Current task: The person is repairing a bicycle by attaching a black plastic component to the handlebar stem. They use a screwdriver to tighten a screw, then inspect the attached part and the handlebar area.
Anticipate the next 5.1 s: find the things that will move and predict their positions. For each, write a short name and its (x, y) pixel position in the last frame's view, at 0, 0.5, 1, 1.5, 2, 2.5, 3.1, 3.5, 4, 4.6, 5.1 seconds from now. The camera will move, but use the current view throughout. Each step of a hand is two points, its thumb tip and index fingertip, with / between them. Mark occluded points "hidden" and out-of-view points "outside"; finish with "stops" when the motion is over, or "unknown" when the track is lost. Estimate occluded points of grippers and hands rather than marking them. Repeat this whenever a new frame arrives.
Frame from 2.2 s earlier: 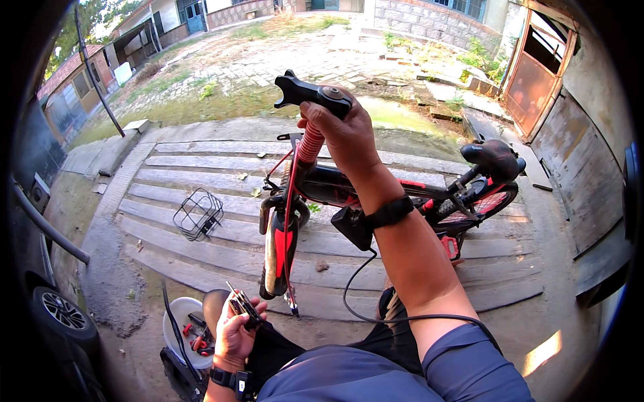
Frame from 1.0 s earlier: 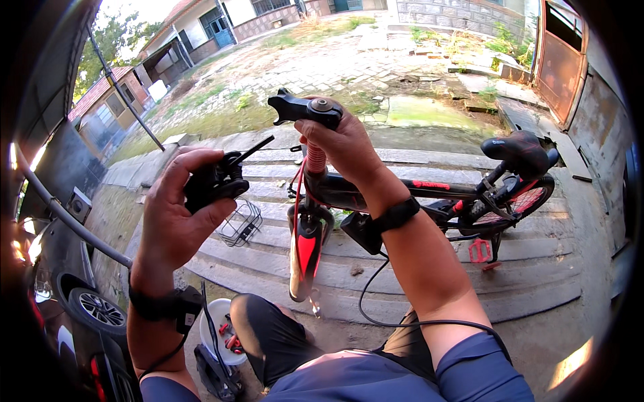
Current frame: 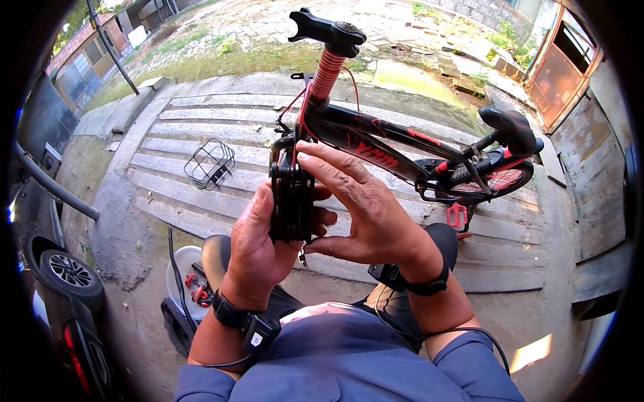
black folding bike multi-tool: (292, 203) (292, 214) (296, 218) (300, 220) (299, 223) (306, 224) (313, 229) (311, 245) (309, 242) (313, 244) (305, 230)
left hand: (255, 187)/(300, 175) (259, 199)/(299, 183) (271, 206)/(296, 186) (284, 214)/(296, 192) (308, 230)/(307, 195) (319, 231)/(308, 203) (323, 238)/(313, 208) (308, 242)/(312, 221) (302, 236)/(306, 214) (305, 236)/(310, 217) (298, 234)/(293, 204)
right hand: (312, 247)/(304, 156) (306, 241)/(301, 177) (317, 236)/(300, 179) (321, 238)/(306, 181) (320, 249)/(305, 189) (326, 245)/(311, 192) (325, 244)/(315, 201) (317, 276)/(311, 204) (314, 269)/(316, 207) (321, 264)/(318, 205) (322, 246)/(316, 219)

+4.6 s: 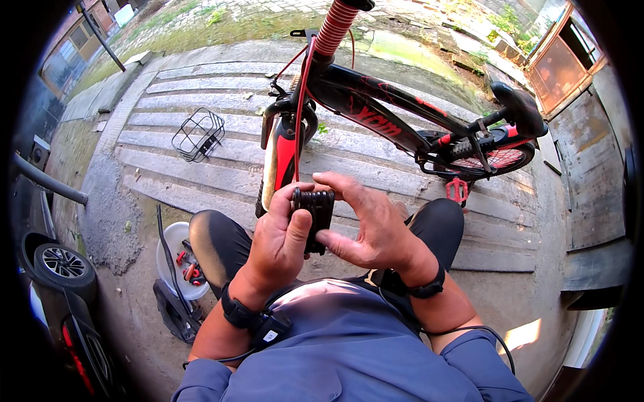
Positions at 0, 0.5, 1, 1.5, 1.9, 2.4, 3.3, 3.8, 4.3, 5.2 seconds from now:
black folding bike multi-tool: (314, 218) (305, 203) (342, 226) (348, 229) (347, 226) (339, 218) (343, 212) (345, 210) (340, 214) (366, 197)
left hand: (306, 210)/(310, 188) (298, 208)/(291, 174) (305, 222)/(315, 196) (332, 252)/(342, 230) (340, 258)/(340, 238) (335, 230)/(339, 235) (332, 232)/(335, 225) (329, 234)/(335, 230) (333, 228)/(342, 218) (330, 245)/(341, 230)
right hand: (323, 241)/(320, 174) (324, 221)/(316, 189) (362, 191)/(341, 188) (353, 185)/(341, 189) (356, 178)/(342, 188) (337, 200)/(340, 189) (360, 178)/(355, 174) (361, 175)/(357, 174) (340, 191)/(343, 184) (381, 152)/(364, 161)

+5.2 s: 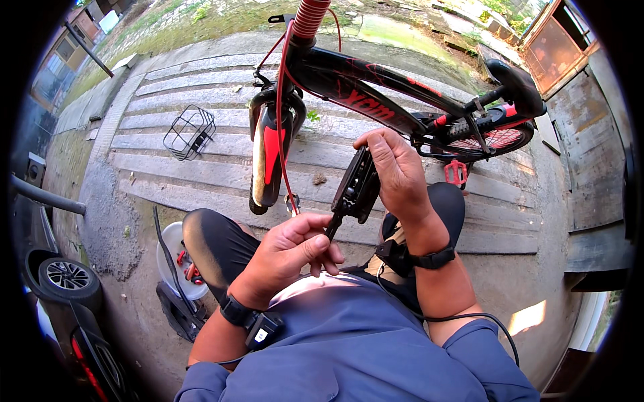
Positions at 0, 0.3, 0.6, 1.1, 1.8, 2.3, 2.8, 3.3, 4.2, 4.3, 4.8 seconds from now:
black folding bike multi-tool: (359, 185) (354, 198) (350, 203) (349, 203) (321, 228) (326, 217) (328, 211) (353, 179) outside outside outside
left hand: (324, 238)/(335, 222) (327, 244)/(338, 237) (322, 250)/(332, 243) (328, 251)/(322, 222) (329, 239)/(302, 199) (323, 237)/(302, 192) (318, 228)/(303, 203) (291, 215)/(284, 203) (209, 215)/(203, 208) stops
right hand: (372, 137)/(356, 148) (357, 144)/(339, 161) (349, 149)/(330, 166) (345, 154)/(327, 172) (315, 199)/(311, 198) (324, 201)/(317, 188) (321, 215)/(323, 194) (347, 188)/(352, 159) unknown

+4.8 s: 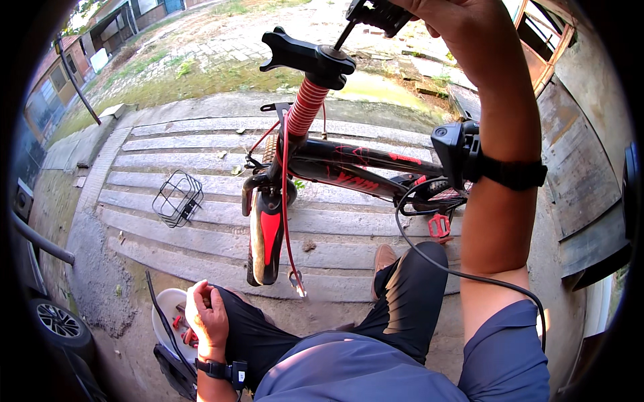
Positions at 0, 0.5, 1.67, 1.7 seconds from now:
black folding bike multi-tool: (382, 12) (357, 37) (392, 109) (392, 110)
left hand: (213, 291)/(206, 283) (214, 291)/(207, 282) (336, 185)/(340, 204) (336, 182)/(341, 208)
right hand: outside (357, 2)/(358, 5) (408, 78)/(389, 69) (411, 83)/(395, 65)

